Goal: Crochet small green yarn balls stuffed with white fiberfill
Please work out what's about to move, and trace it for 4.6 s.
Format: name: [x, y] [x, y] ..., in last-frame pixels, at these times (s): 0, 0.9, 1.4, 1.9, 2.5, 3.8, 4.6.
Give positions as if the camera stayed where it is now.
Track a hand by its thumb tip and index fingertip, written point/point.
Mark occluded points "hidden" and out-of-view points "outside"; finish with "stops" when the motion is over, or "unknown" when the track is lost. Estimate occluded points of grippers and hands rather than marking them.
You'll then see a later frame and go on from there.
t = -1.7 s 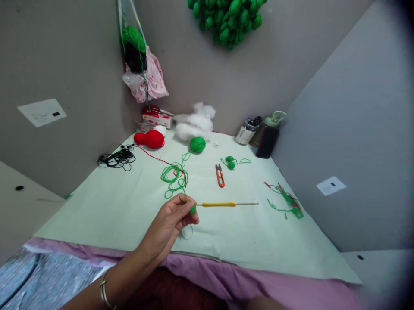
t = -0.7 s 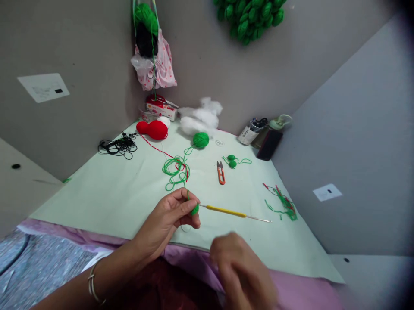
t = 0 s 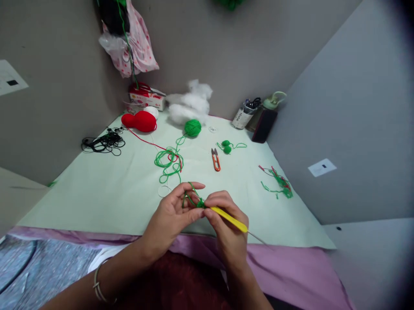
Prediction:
yellow-handled crochet hook: [230, 220] [239, 206] [241, 207] [251, 207] [253, 237] [253, 220] [243, 202]
left hand: [208, 208]/[203, 188] [207, 202]/[209, 189] [208, 204]/[210, 188] [206, 203]/[210, 190] [206, 208]/[206, 187] [208, 201]/[212, 191] [208, 204]/[211, 195]
right hand: [203, 208]/[204, 207] [217, 199]/[211, 200] [220, 201]/[212, 200] [231, 204]/[221, 207] [224, 222]/[213, 217] [228, 208]/[219, 204] [232, 199]/[222, 201]

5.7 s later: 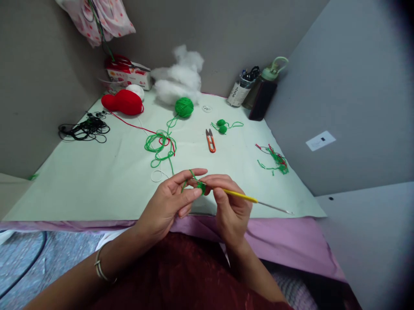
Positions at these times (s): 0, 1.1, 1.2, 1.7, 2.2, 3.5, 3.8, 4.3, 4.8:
yellow-handled crochet hook: [238, 195] [240, 180] [244, 183] [236, 218] [239, 195] [244, 184] [249, 203] [239, 210] [215, 222]
right hand: [216, 187]/[207, 184] [228, 178]/[217, 183] [229, 181]/[218, 183] [209, 198]/[199, 191] [214, 188]/[205, 183] [230, 182]/[218, 184] [226, 195]/[213, 192] [215, 195]/[204, 190] [202, 196]/[196, 188]

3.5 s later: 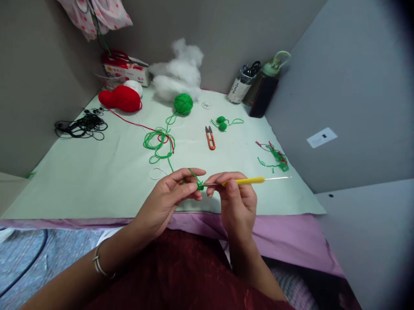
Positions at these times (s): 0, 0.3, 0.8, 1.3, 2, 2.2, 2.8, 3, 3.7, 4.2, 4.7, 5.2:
yellow-handled crochet hook: [244, 182] [249, 201] [239, 208] [215, 220] [239, 180] [241, 180] [219, 224] [250, 186] [234, 185] [241, 179] [240, 216] [239, 188]
right hand: [230, 180]/[218, 182] [226, 192]/[212, 190] [214, 193]/[204, 188] [202, 194]/[196, 185] [226, 178]/[217, 180] [228, 177]/[217, 181] [205, 196]/[195, 190] [230, 181]/[218, 182] [217, 179]/[208, 179] [228, 177]/[217, 179] [213, 200]/[202, 194] [220, 182]/[210, 182]

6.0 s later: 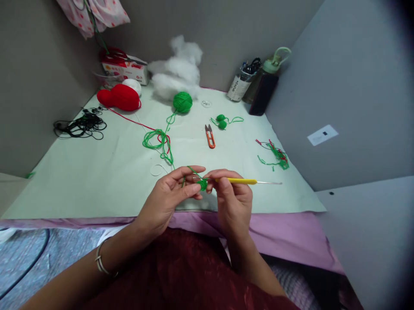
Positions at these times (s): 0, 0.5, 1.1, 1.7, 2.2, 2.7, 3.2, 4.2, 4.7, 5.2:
yellow-handled crochet hook: [238, 181] [241, 170] [214, 137] [193, 150] [191, 145] [185, 158] [185, 151] stops
small green crochet piece: [203, 184] [205, 174] [202, 131] [197, 137] [194, 135] [195, 137] stops
left hand: [204, 184]/[206, 170] [206, 172]/[208, 164] [205, 123]/[198, 127] [201, 136]/[198, 135] [198, 134]/[194, 135] [190, 151]/[189, 146] [194, 138]/[197, 142] [196, 137]/[194, 140] [197, 136]/[194, 139] [196, 132]/[191, 140]
right hand: [220, 177]/[212, 177] [218, 167]/[210, 166] [204, 138]/[201, 142] [198, 129]/[199, 140] [204, 123]/[204, 133] [196, 131]/[200, 142] [203, 129]/[203, 133] [196, 139]/[197, 141] [195, 135]/[197, 140] [197, 140]/[197, 139]

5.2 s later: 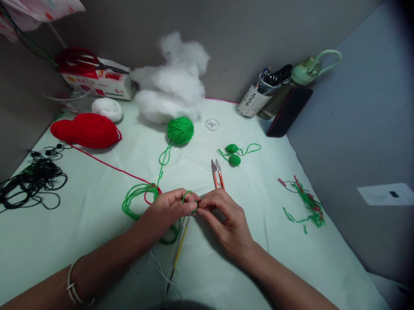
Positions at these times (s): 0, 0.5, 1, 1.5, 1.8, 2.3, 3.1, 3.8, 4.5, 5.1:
yellow-handled crochet hook: [180, 248] [180, 247] [178, 249] [178, 247] [178, 246] [176, 250] [176, 250] [177, 249] [179, 249] [166, 240]
left hand: [199, 202]/[191, 208] [198, 201]/[193, 209] [199, 206]/[191, 206] [200, 204]/[200, 211] [199, 206]/[190, 207] [197, 207]/[195, 207] [198, 206]/[194, 206] [197, 203]/[191, 208] [199, 203]/[193, 210] [193, 200]/[194, 201]
right hand: [200, 208]/[200, 212] [198, 208]/[198, 211] [208, 196]/[214, 199] [201, 225]/[188, 223] [200, 223]/[189, 222] [201, 204]/[199, 204] [200, 208]/[195, 199] [198, 210]/[194, 198] [200, 207]/[198, 210] [202, 205]/[202, 212]

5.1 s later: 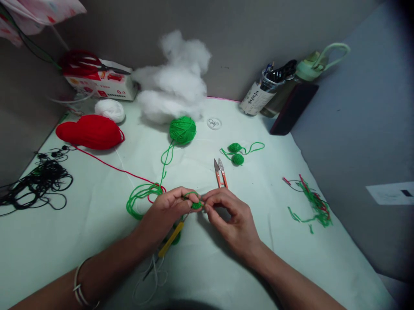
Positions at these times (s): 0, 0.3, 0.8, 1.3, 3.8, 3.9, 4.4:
yellow-handled crochet hook: [170, 240] [170, 239] [166, 245] [166, 236] [164, 242] [165, 243] [184, 290]
small green crochet piece: [197, 205] [196, 205] [198, 214] [191, 200] [190, 201] [190, 204] [200, 229]
orange thread snips: [221, 176] [221, 176] [221, 176] [217, 178] [229, 185] stops
left hand: [197, 200]/[198, 201] [200, 199]/[196, 201] [203, 210]/[201, 198] [195, 194]/[192, 187] [193, 203]/[186, 194] [193, 204]/[187, 194] [203, 233]/[196, 218]
right hand: [206, 205]/[206, 213] [206, 206]/[205, 212] [210, 220]/[218, 228] [218, 190]/[218, 176] unknown

